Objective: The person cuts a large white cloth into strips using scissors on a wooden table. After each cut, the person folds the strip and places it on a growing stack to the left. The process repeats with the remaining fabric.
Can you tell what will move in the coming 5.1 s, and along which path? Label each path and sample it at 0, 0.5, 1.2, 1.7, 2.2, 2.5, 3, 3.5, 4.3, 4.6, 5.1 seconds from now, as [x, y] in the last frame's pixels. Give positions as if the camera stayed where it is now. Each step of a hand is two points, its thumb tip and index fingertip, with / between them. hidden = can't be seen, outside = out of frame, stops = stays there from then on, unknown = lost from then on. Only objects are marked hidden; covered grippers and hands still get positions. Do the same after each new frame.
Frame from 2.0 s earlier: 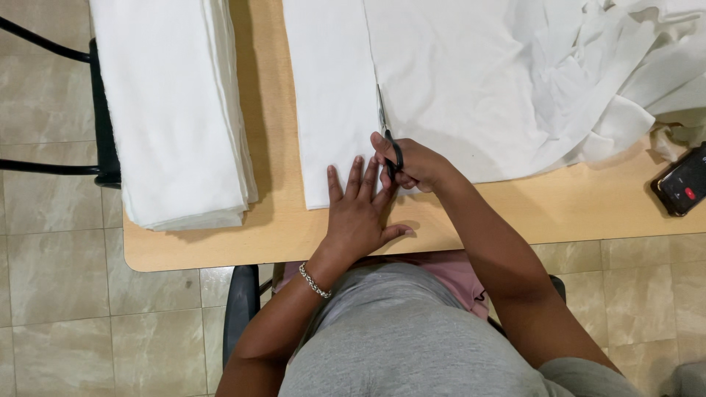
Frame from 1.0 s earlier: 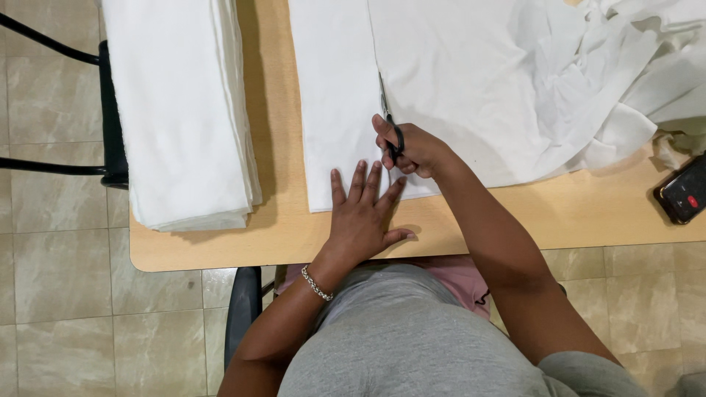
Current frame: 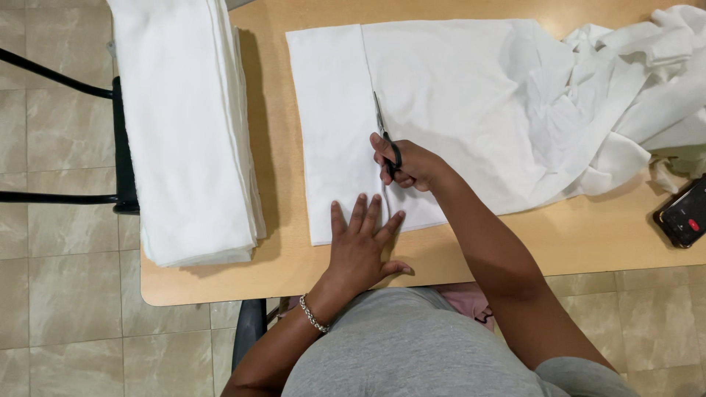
black-handled scissors: [385, 135] [383, 125] [381, 116] [380, 109] [378, 100] [376, 101] [376, 93] [374, 83] [370, 64] [369, 63] [370, 55]
left hand: [413, 269]/[403, 212] [412, 270]/[402, 213] [412, 236]/[403, 178] stops
right hand: [370, 131]/[381, 163] [368, 123]/[380, 155] [364, 115]/[378, 146] [362, 106]/[376, 138] [360, 96]/[375, 130] [355, 98]/[374, 129] [355, 89]/[374, 119] [353, 78]/[372, 109] [351, 58]/[368, 93] [351, 57]/[369, 90] [349, 49]/[368, 82]

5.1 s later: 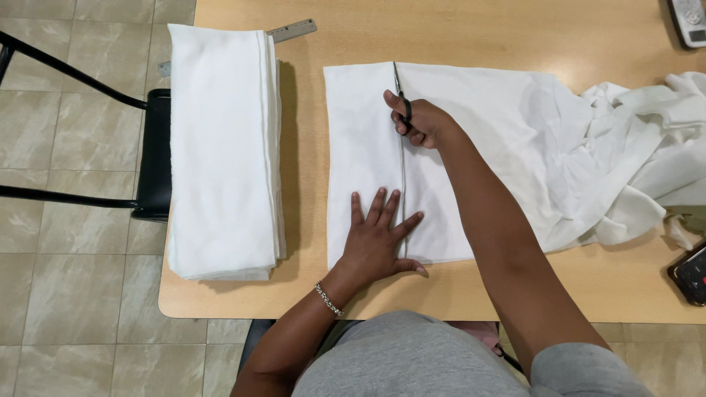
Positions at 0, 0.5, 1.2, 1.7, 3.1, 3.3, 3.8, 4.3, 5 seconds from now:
black-handled scissors: [402, 96] [400, 92] [421, 76] [598, 220] [583, 251] stops
white cloth strip: [365, 164] [365, 164] [365, 164] [365, 164] [354, 168] [353, 168] [353, 177] [365, 184] [229, 157]
left hand: [427, 271]/[422, 213] [428, 269]/[422, 213] [427, 268]/[423, 212] [413, 268]/[411, 212] [406, 266]/[397, 206] [405, 267]/[396, 206] [409, 268]/[395, 208] [356, 241]/[323, 206] [223, 252]/[212, 234]
right hand: [382, 89]/[396, 119] [379, 86]/[396, 114] [392, 104]/[409, 101] [553, 243]/[605, 218] [352, 72]/[347, 64] [352, 70]/[352, 72] [356, 91]/[360, 91] [378, 128]/[364, 124] [194, 27]/[207, 28]

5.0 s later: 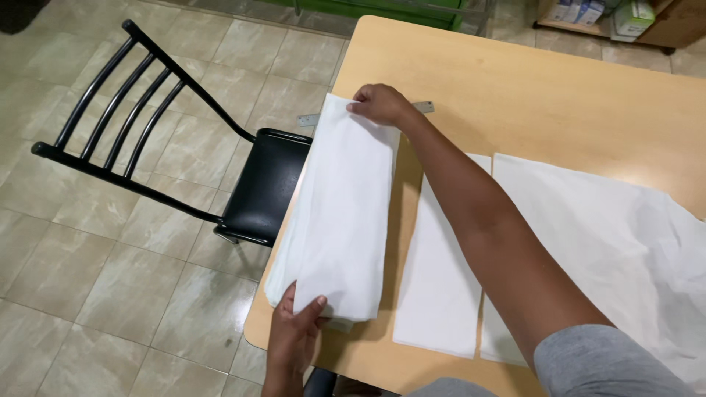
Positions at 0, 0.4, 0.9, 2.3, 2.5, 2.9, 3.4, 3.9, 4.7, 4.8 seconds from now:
large white cloth: [612, 259] [612, 259] [612, 259] [682, 282] [642, 274] [628, 274] [617, 271] [617, 267] [613, 269] [619, 270]
white cloth strip: [441, 265] [441, 265] [441, 265] [525, 267] [487, 260] [469, 254] [466, 250] [470, 253] [467, 249] [468, 247]
left hand: [324, 297]/[312, 275] [319, 303]/[307, 283] [304, 334]/[270, 323] [500, 320]/[497, 308] [464, 314]/[462, 302] [450, 317]/[450, 297] [450, 317]/[450, 300] [461, 324]/[459, 315] [448, 319]/[447, 305] [441, 321]/[439, 308]
right hand: [349, 99]/[355, 100] [346, 99]/[351, 100] [429, 137]/[436, 122] [518, 168]/[518, 170] [484, 162]/[486, 163] [470, 157]/[470, 161] [460, 153]/[461, 149] [458, 154]/[465, 152] [464, 152]/[476, 142] [481, 166]/[491, 153]

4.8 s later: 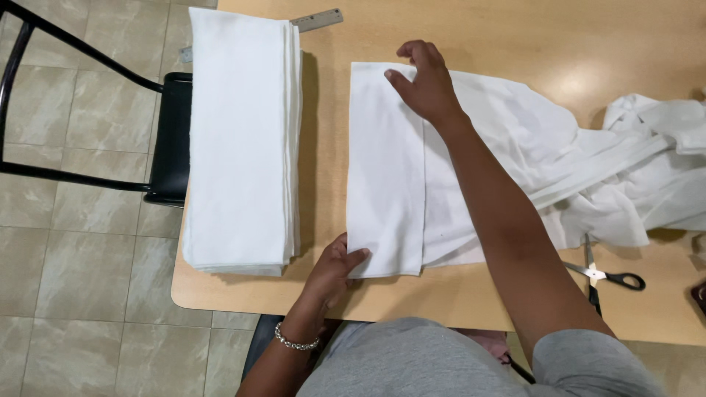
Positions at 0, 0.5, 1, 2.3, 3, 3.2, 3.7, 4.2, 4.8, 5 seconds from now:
large white cloth: [529, 168] [547, 178] [545, 181] [555, 187] [569, 191] [567, 185] [557, 180] stops
left hand: [368, 249]/[368, 237] [361, 258]/[352, 236] [355, 260]/[357, 237] [429, 217]/[419, 176] [421, 151]/[410, 129] [430, 114]/[414, 88] [429, 110]/[413, 81] [402, 94]/[384, 72] [417, 107]/[400, 77] [500, 210]/[500, 183]
right hand: [389, 78]/[399, 61] [451, 264]/[452, 253] [413, 266]/[414, 257] [438, 282]/[439, 280] [446, 134]/[438, 125] [450, 83]/[441, 77] [430, 68]/[426, 56] [424, 78]/[437, 56] [601, 207]/[606, 189] [662, 220]/[677, 209]

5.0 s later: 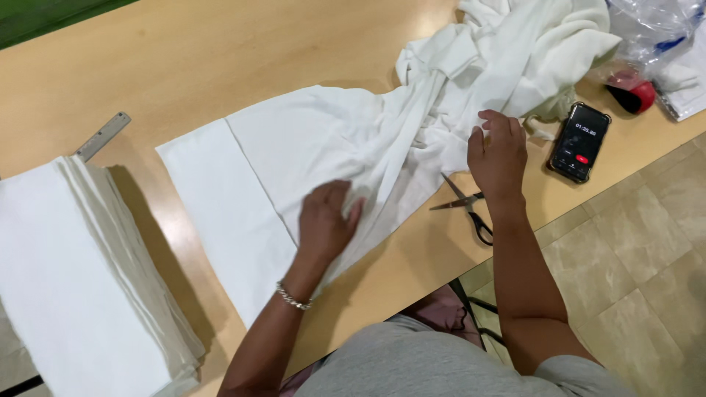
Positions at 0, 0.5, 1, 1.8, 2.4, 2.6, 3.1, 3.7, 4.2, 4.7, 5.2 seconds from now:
black-handled scissors: [468, 206] [468, 206] [468, 206] [468, 206] [468, 206] [468, 206] [468, 206] [468, 209] [476, 228] [419, 253] [331, 308]
large white cloth: [408, 138] [408, 140] [407, 141] [395, 150] [387, 160] [388, 168] [386, 176] stops
left hand: [357, 200]/[342, 178] [385, 202]/[378, 200] [390, 217]/[388, 215] [280, 195]/[271, 173] [332, 295]/[326, 266] [334, 325]/[334, 315] [309, 281]/[301, 250] [338, 342]/[328, 326] [362, 340]/[348, 344] [388, 324]/[370, 287] [329, 303]/[339, 307]
right hand: [476, 133]/[479, 119] [466, 137]/[473, 138] [465, 141]/[471, 139] [352, 269]/[354, 267] [358, 275]/[357, 271] [355, 274]/[353, 271] [345, 326]/[359, 326] [481, 228]/[481, 211] [492, 247]/[486, 221] [434, 271]/[422, 252] [363, 336]/[340, 311]

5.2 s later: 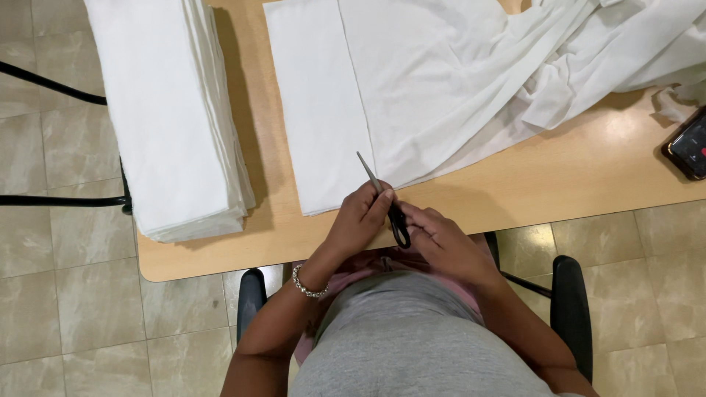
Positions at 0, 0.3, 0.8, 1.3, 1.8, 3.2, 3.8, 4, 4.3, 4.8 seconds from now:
black-handled scissors: [385, 201] [406, 221] [400, 236] [392, 224] [388, 216] [390, 214] [388, 207] [387, 198] [387, 198] [388, 191]
left hand: [389, 190]/[395, 200] [398, 207]/[387, 199] [366, 192]/[363, 185] [369, 188]/[368, 182] [374, 190]/[370, 190] [364, 176]/[373, 187] [363, 177]/[377, 191] [364, 175]/[377, 192] [365, 176]/[375, 190] [365, 181]/[373, 194]
right hand: [411, 234]/[394, 205] [400, 242]/[399, 247] [394, 248]/[393, 264] [379, 236]/[385, 254] [373, 225]/[384, 250] [372, 223]/[383, 249] [366, 213]/[382, 241] [370, 200]/[382, 229] [370, 202]/[384, 229] [371, 192]/[384, 218]

